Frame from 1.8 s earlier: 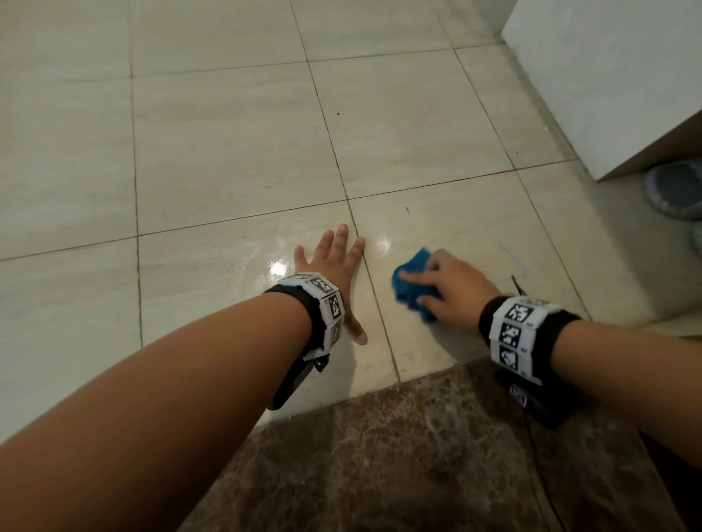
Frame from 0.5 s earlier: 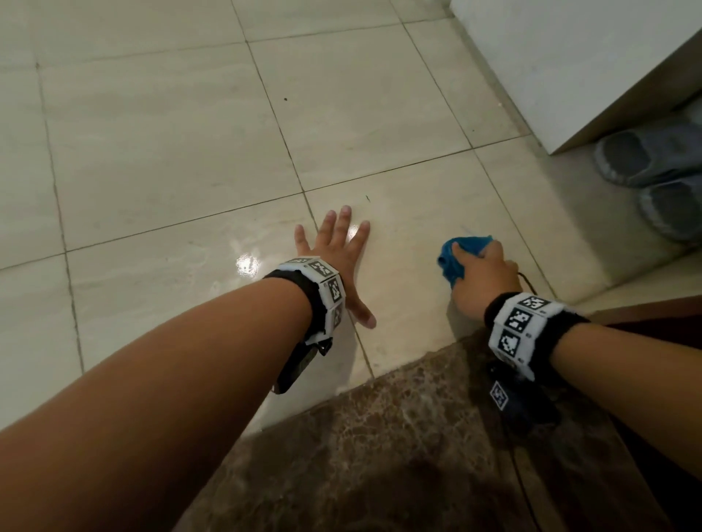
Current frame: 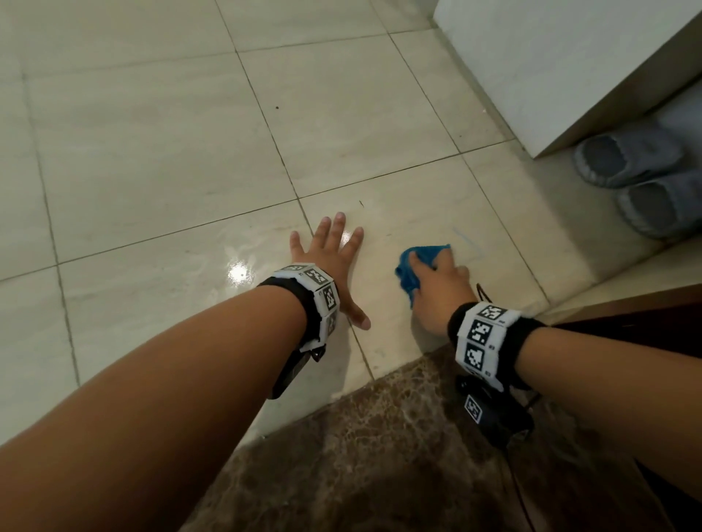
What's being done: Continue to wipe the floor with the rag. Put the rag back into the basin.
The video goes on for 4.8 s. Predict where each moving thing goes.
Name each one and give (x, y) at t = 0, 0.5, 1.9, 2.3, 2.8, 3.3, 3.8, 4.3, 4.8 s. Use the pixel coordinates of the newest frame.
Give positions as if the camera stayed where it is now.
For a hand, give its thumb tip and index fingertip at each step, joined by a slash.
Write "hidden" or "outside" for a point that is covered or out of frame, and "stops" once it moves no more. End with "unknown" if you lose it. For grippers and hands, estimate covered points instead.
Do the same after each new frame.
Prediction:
blue rag: (420, 269) (469, 229) (437, 192) (472, 228) (468, 254) (403, 284) (287, 222) (209, 220) (148, 263)
left hand: (366, 327)/(357, 227) (367, 326)/(358, 227) (342, 315)/(332, 217) (314, 335)/(300, 227) (310, 356)/(312, 249) (302, 336)/(302, 234) (224, 247)/(201, 151) (178, 221)/(172, 215) (9, 255)/(37, 273)
right hand: (421, 284)/(421, 247) (463, 243)/(480, 225) (431, 225)/(418, 193) (461, 246)/(460, 220) (471, 285)/(460, 246) (405, 311)/(382, 275) (299, 209)/(280, 206) (232, 176)/(207, 175) (217, 180)/(194, 188)

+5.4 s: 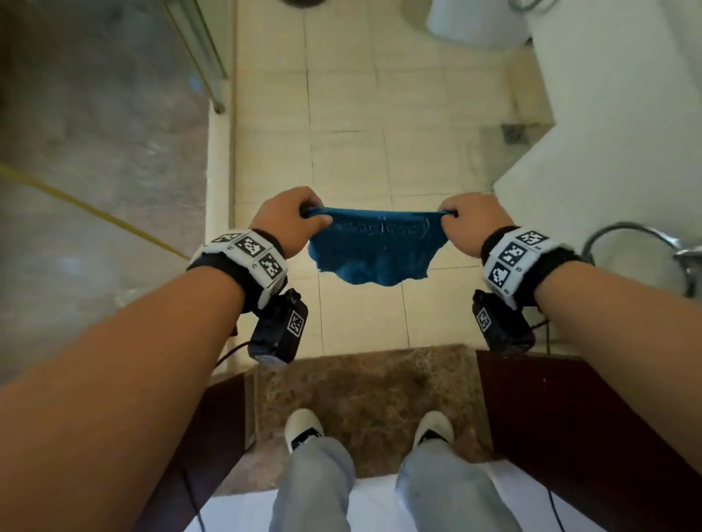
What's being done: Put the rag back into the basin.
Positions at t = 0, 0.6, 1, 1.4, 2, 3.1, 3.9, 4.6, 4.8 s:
blue rag: (376, 243) outside outside outside outside outside outside outside outside
left hand: (326, 209)/(321, 207) outside outside outside outside outside outside outside outside
right hand: (451, 211)/(438, 220) outside outside outside outside outside outside outside outside

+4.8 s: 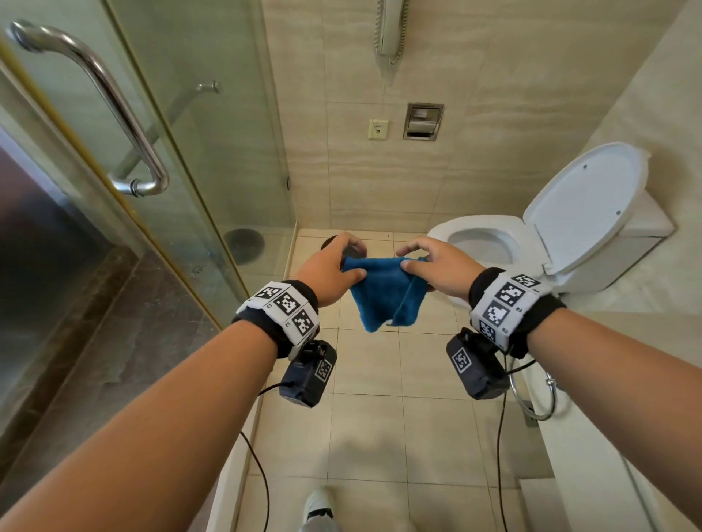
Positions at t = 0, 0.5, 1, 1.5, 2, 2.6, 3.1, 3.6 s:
blue rag: (386, 290) (395, 283) (423, 287) (407, 269) (362, 200) (362, 164) (355, 162) (338, 179)
left hand: (362, 267)/(363, 249) (372, 287)/(370, 244) (394, 278)/(393, 262) (374, 247)/(370, 246) (340, 200)/(343, 185) (341, 165)/(344, 155) (336, 157)/(339, 151) (323, 180)/(327, 174)
right hand: (400, 264)/(394, 254) (426, 252)/(407, 245) (451, 281)/(434, 261) (429, 241)/(428, 246) (378, 198)/(369, 181) (378, 161)/(371, 151) (372, 157)/(363, 154) (348, 176)/(346, 172)

